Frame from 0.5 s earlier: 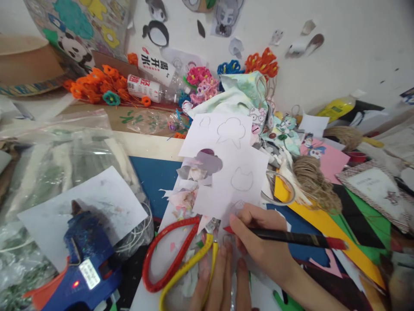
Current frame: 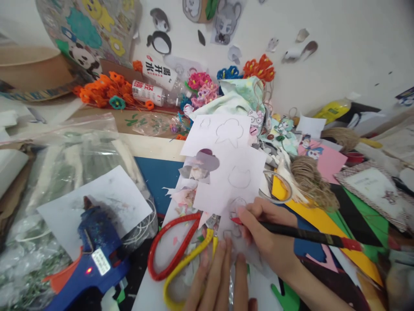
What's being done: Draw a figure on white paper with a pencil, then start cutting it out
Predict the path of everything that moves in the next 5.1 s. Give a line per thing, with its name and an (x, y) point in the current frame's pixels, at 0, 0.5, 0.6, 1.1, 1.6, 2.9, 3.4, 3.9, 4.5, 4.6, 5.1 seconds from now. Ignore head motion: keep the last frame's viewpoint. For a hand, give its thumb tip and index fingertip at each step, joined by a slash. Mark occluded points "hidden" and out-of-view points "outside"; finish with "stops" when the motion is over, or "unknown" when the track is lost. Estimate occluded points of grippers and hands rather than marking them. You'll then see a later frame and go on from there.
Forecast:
black and red pencil: (296, 232) (330, 235) (330, 238) (348, 244) (347, 241) (370, 259) (367, 257) (372, 256) (374, 258) (373, 256) (381, 261)
right hand: (237, 205)/(254, 232) (261, 196)/(273, 218) (259, 197)/(271, 220) (272, 194)/(283, 216) (270, 193)/(282, 215) (277, 197)/(265, 195) (280, 194)/(265, 183) (283, 191)/(271, 181) (283, 193)/(270, 182) (282, 193)/(269, 183) (287, 192)/(273, 181)

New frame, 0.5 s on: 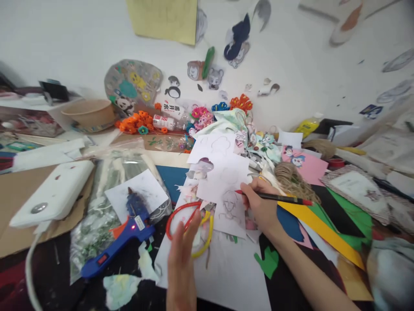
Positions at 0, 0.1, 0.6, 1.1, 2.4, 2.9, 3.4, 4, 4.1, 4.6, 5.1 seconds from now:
black and red pencil: (274, 197) (272, 198) (280, 198) (280, 197) (284, 200) (283, 199) (284, 198) (284, 197) (284, 197) (286, 198) (286, 185)
right hand: (240, 183)/(250, 199) (239, 184)/(248, 199) (246, 182)/(256, 196) (246, 181)/(256, 196) (247, 181)/(243, 183) (249, 179)/(242, 175) (251, 178)/(245, 173) (251, 178)/(244, 174) (250, 179)/(243, 174) (253, 177)/(245, 172) (290, 167)/(266, 151)

